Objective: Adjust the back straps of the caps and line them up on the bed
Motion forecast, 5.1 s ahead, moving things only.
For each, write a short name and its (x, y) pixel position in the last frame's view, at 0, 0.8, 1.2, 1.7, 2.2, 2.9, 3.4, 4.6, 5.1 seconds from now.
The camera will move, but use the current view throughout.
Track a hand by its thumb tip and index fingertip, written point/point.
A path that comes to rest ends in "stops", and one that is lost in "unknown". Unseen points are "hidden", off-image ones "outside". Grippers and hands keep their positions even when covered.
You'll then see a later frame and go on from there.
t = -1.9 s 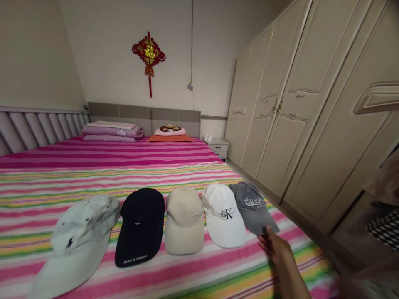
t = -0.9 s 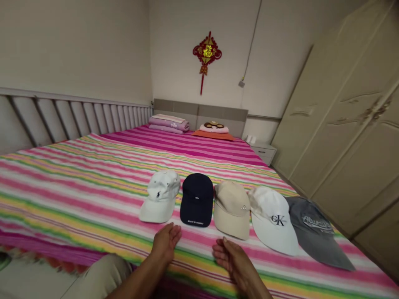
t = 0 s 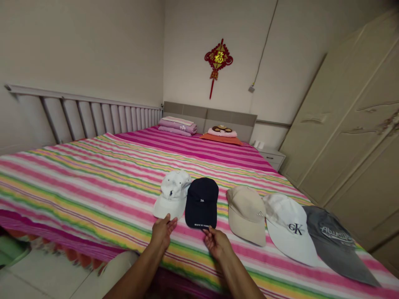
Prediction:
beige cap: (247, 213) (244, 210) (237, 207) stops
white CK cap: (291, 228) (291, 228) (291, 228) (291, 228) (286, 221) (273, 216) stops
gray Always cap: (338, 242) (338, 242) (338, 242) (338, 242) (338, 242) (338, 242) (327, 236) (316, 235) (316, 234)
left hand: (170, 215)/(169, 214) (193, 224)/(192, 228) (197, 227)/(193, 230) (197, 226)/(193, 229) (196, 229)/(194, 230) (195, 230)/(193, 231) (196, 230)/(193, 232) (197, 228)/(195, 232) (178, 223)/(178, 228)
right hand: (210, 222)/(208, 226) (246, 229)/(248, 230) (241, 227)/(246, 231) (242, 232)/(244, 237) (290, 245)/(293, 249) (284, 245)/(288, 251) (335, 258)/(334, 260) (313, 262)/(317, 263) (250, 245)/(249, 248)

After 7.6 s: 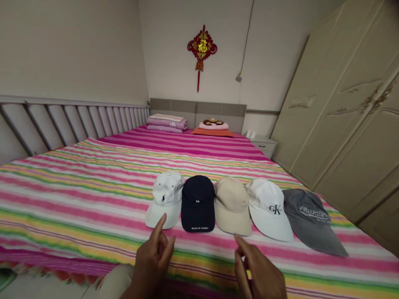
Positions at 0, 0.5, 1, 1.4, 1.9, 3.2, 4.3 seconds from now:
white cap with polo logo: (165, 199) (165, 201) (163, 199) (185, 213) (160, 205) (209, 257) outside
gray Always cap: (312, 220) (312, 220) (312, 220) (312, 220) (308, 211) (266, 207) (266, 207)
left hand: (170, 237)/(164, 215) (160, 222)/(160, 218) (163, 233)/(158, 216) (168, 257)/(168, 238) (152, 238)/(146, 220) unknown

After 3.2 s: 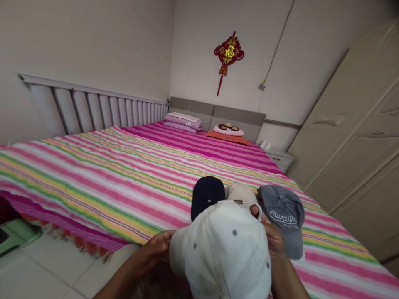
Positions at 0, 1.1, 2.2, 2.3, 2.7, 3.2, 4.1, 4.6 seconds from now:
white cap with polo logo: (224, 251) (193, 295) (170, 262) (170, 259) (163, 239) (160, 192) stops
navy cap: (207, 194) (207, 194) (207, 194) (207, 194) (207, 194) (206, 200) (209, 200) (209, 258)
right hand: (253, 222)/(249, 212) (208, 239)/(211, 245) (203, 226)/(201, 222) (202, 218)/(202, 216) (194, 189)/(192, 189) (210, 211)/(210, 217) (220, 223)/(222, 222) unknown

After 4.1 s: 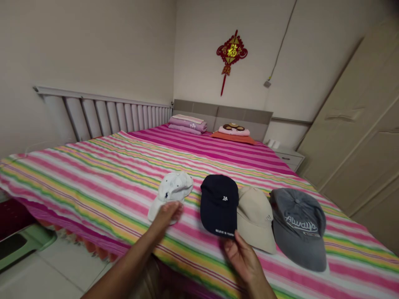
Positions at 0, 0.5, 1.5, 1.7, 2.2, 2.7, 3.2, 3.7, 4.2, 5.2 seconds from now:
navy cap: (219, 205) (234, 285) outside (209, 289) (177, 203) (172, 186) (173, 186) (175, 192) stops
beige cap: (256, 217) (256, 217) (256, 217) (256, 217) (256, 217) (256, 217) (254, 215) (232, 240) outside outside
left hand: (175, 199)/(177, 204) (209, 228)/(212, 220) (213, 232)/(208, 236) (200, 222)/(197, 225) (165, 168)/(169, 164) (174, 196)/(172, 180) (184, 210)/(186, 200) (205, 200)/(207, 198) (230, 242)/(234, 244) (227, 235)/(224, 241)

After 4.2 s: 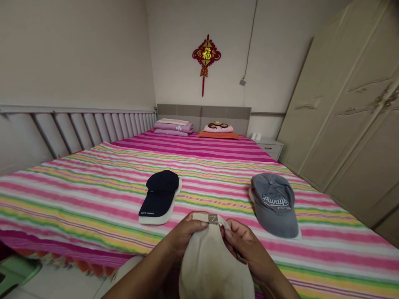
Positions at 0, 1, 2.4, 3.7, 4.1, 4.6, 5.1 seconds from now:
beige cap: (214, 264) (214, 264) (157, 189) (160, 192) stops
gray Always cap: (274, 203) (274, 203) (274, 203) (231, 221) (206, 251) (218, 280) (211, 282)
left hand: (207, 224)/(212, 226) (205, 219)/(204, 226) (163, 188)/(155, 174) (205, 210)/(216, 218) (206, 212)/(212, 215) (224, 254)/(223, 254) (220, 247)/(213, 252)
right hand: (224, 229)/(223, 237) (241, 214)/(243, 225) (175, 201)/(175, 205) (237, 233)/(233, 230) (245, 242)/(240, 240) (224, 233)/(231, 245) (224, 248)/(213, 245)

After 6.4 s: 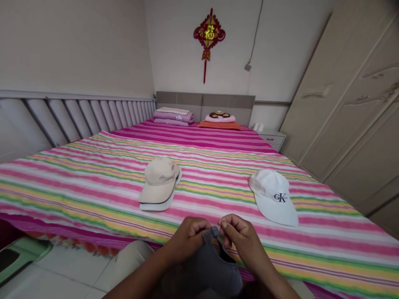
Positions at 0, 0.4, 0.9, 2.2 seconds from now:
gray Always cap: (209, 266) (203, 267) (206, 266) (208, 235)
left hand: (214, 231)/(214, 241) (215, 234)/(212, 243) (211, 230)/(207, 236) (193, 191)/(194, 194)
right hand: (221, 222)/(219, 228) (217, 233)/(216, 239) (213, 234)/(209, 226) (240, 192)/(238, 199)

